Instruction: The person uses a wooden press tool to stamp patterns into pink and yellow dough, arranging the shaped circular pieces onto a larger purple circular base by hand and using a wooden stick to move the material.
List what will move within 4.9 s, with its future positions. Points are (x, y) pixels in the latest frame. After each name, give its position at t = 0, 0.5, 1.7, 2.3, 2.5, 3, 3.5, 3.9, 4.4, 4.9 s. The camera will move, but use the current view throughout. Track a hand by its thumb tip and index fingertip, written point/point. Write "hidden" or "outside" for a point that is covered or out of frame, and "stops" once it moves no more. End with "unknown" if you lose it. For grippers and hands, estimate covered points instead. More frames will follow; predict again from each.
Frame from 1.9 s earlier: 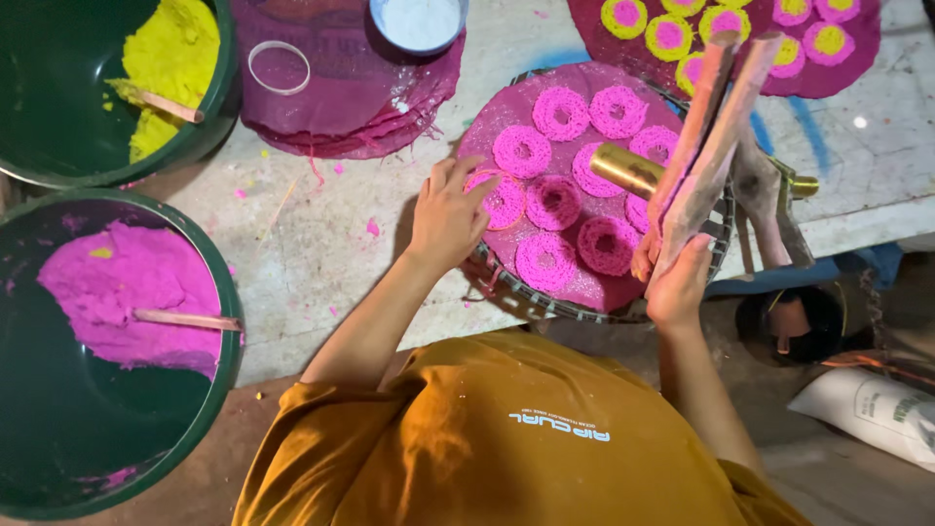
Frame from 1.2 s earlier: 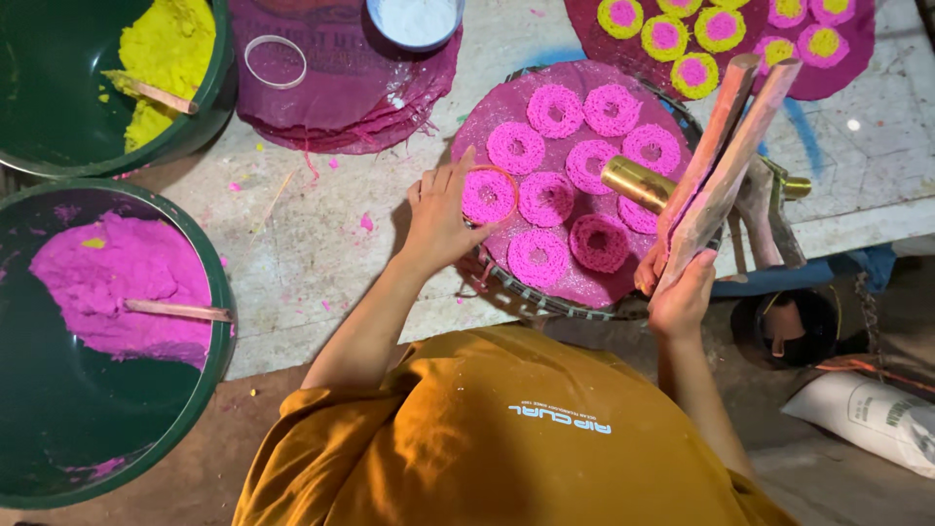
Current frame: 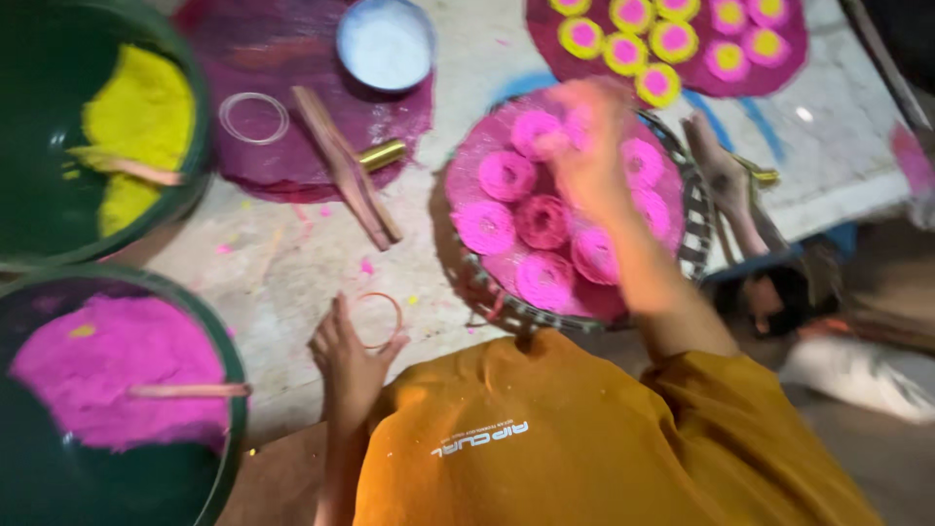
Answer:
wooden press with brass barrel (yellow dough): (728, 183) (714, 175) (508, 200) (508, 182) (529, 153) (549, 490) outside outside outside outside
left hand: (404, 338)/(338, 296) (435, 246)/(408, 204) (410, 141)/(424, 164) (441, 195)/(456, 195) (472, 250)/(470, 186) outside/(587, 455) outside outside (75, 506)/(103, 466) outside
right hand: (549, 146)/(567, 113) (711, 198)/(749, 181) (543, 197)/(543, 203) (558, 187)/(555, 203) (576, 169)/(570, 195) (614, 503)/(561, 390) outside/(428, 523) (118, 334)/(68, 347) (52, 388)/outside outside

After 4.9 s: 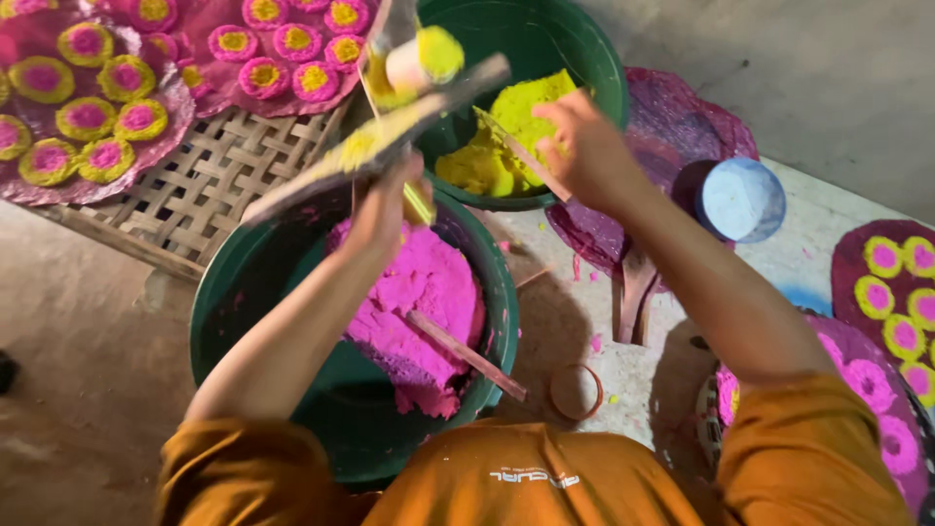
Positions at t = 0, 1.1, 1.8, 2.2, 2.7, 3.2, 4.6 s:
wooden press with brass barrel (yellow dough): (377, 134) (382, 106) (446, 253) (409, 302) (422, 319) (399, 309) (275, 155)
wooden stick with yellow dough: (523, 155) (522, 204) (519, 236) (529, 310) (520, 325) (520, 322) (539, 166)
left hand: (411, 166)/(414, 167) (411, 119)/(414, 127) (471, 286)/(463, 219) (417, 314)/(415, 275) (449, 338)/(438, 281) (422, 322)/(417, 269) (320, 190)/(307, 155)
right hand: (544, 144)/(539, 115) (549, 215)/(516, 207) (512, 284)/(508, 266) (589, 349)/(563, 326) (470, 362)/(467, 342) (468, 347)/(464, 327) (549, 209)/(539, 205)

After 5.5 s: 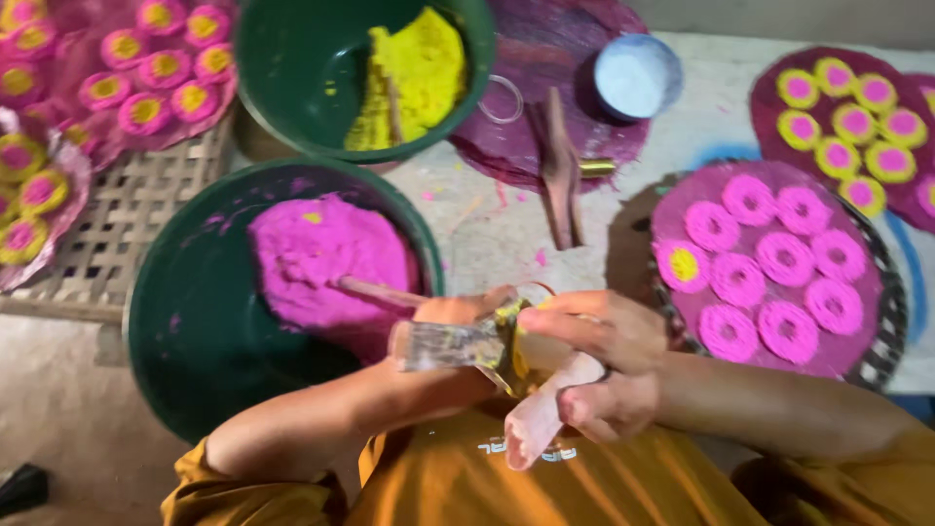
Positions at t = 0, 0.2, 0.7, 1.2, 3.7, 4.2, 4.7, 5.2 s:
wooden press with brass barrel (yellow dough): (514, 358) (553, 314) (827, 301) (793, 289) (810, 171) (789, 171) (869, 161) (856, 159)
left hand: (511, 356)/(514, 311) (575, 362)/(598, 330) (699, 214)/(778, 149) (695, 206)/(714, 205) (705, 86)/(735, 94) (695, 94)/(712, 104) (786, 67)/(803, 86) (773, 79)/(784, 94)
right hand: (566, 394)/(576, 387) (607, 372)/(613, 325) (927, 335)/(817, 357) (855, 323)/(819, 368) (876, 188)/(835, 231) (830, 188)/(824, 233) (928, 181)/(888, 231) (900, 174)/(880, 219)

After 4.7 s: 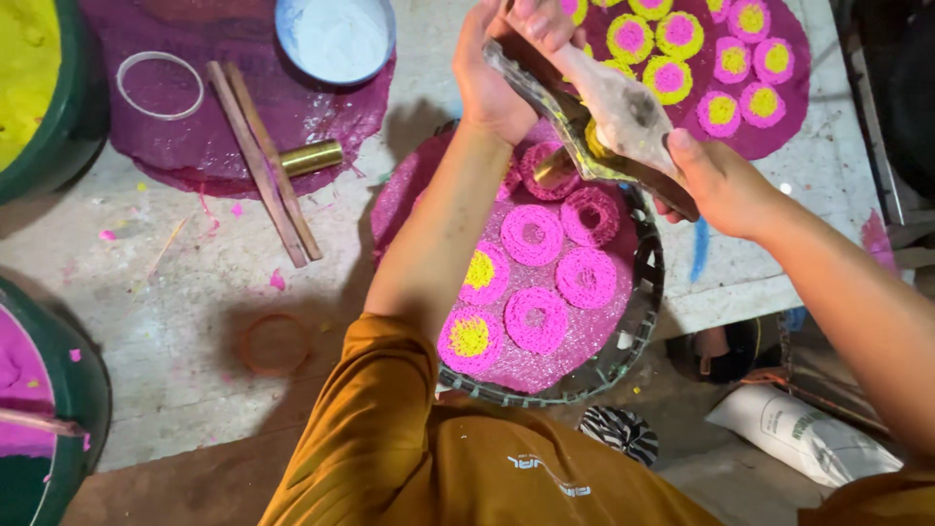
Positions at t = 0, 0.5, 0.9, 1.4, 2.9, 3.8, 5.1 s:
wooden press with brass barrel (yellow dough): (614, 120) (610, 110) (664, 163) (658, 180) (597, 280) (595, 206) (711, 204)
left hand: outside/(515, 25) (501, 3)/(519, 25) (560, 45)/(577, 63) (567, 73)/(578, 93) (496, 180)/(503, 201) (521, 96)/(526, 127) (533, 253)/(542, 228)
right hand: (679, 134)/(654, 188) (652, 128)/(647, 173) (722, 182)/(703, 241) (701, 203)/(691, 238) (647, 309)/(641, 322) (639, 230)/(630, 239) (736, 262)/(682, 276)

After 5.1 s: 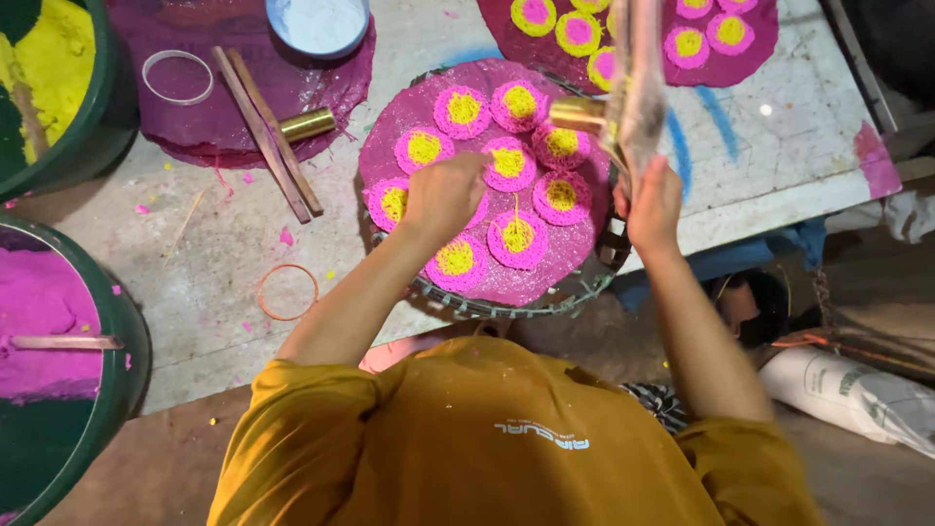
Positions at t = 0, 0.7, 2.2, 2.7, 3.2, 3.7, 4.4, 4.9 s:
wooden press with brass barrel (yellow dough): (631, 114) (749, 240) (707, 239) (580, 193) (572, 197) (611, 197) (481, 169) (259, 211)
left hand: (481, 183)/(489, 163) (517, 215)/(516, 207) (561, 246)/(561, 200) (515, 109)/(524, 144) (519, 154)/(520, 155) (526, 252)/(499, 201) (369, 267)/(344, 217) (220, 331)/(199, 297)
right hand: (660, 160)/(625, 191) (763, 290)/(702, 275) (743, 286)/(691, 281) (626, 216)/(629, 216) (623, 219)/(616, 222) (640, 242)/(612, 233) (503, 249)/(503, 242) (299, 234)/(296, 212)

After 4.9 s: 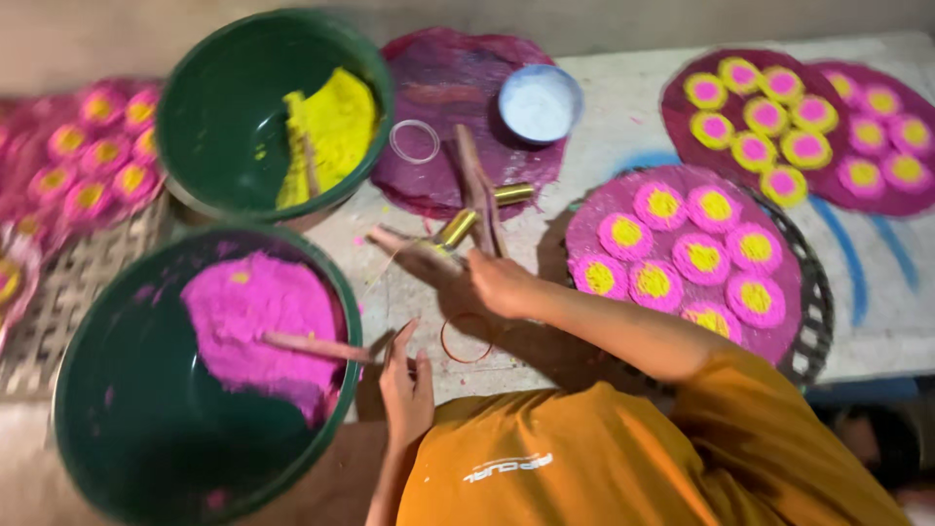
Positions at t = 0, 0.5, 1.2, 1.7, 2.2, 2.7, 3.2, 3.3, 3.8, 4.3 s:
wooden press with brass barrel (yellow dough): (435, 260) (415, 275) stops
round purple sheet with ten pink dough rings: (682, 267) (682, 267) (643, 284) (778, 279) (868, 238) stops
round dark woven bamboo tray: (701, 278) (701, 278) (701, 278) (701, 278) (701, 278) (705, 282) (627, 291) (599, 289) (565, 291) (563, 293)
left hand: (424, 351)/(415, 319) (505, 303)/(509, 281) (587, 236)/(577, 233) (796, 206)/(787, 206) (833, 205)/(829, 191) (606, 292)/(595, 284) (517, 310)/(522, 307) (498, 314)/(504, 313) (415, 362)/(426, 348) (406, 392)/(405, 379)
right hand: (479, 282)/(479, 263) (624, 269)/(627, 252) (795, 288)/(809, 286) outside outside (893, 362)/(881, 348) (736, 320)/(714, 309) (717, 317)/(697, 309) (488, 305)/(483, 277) (404, 208)/(411, 187)

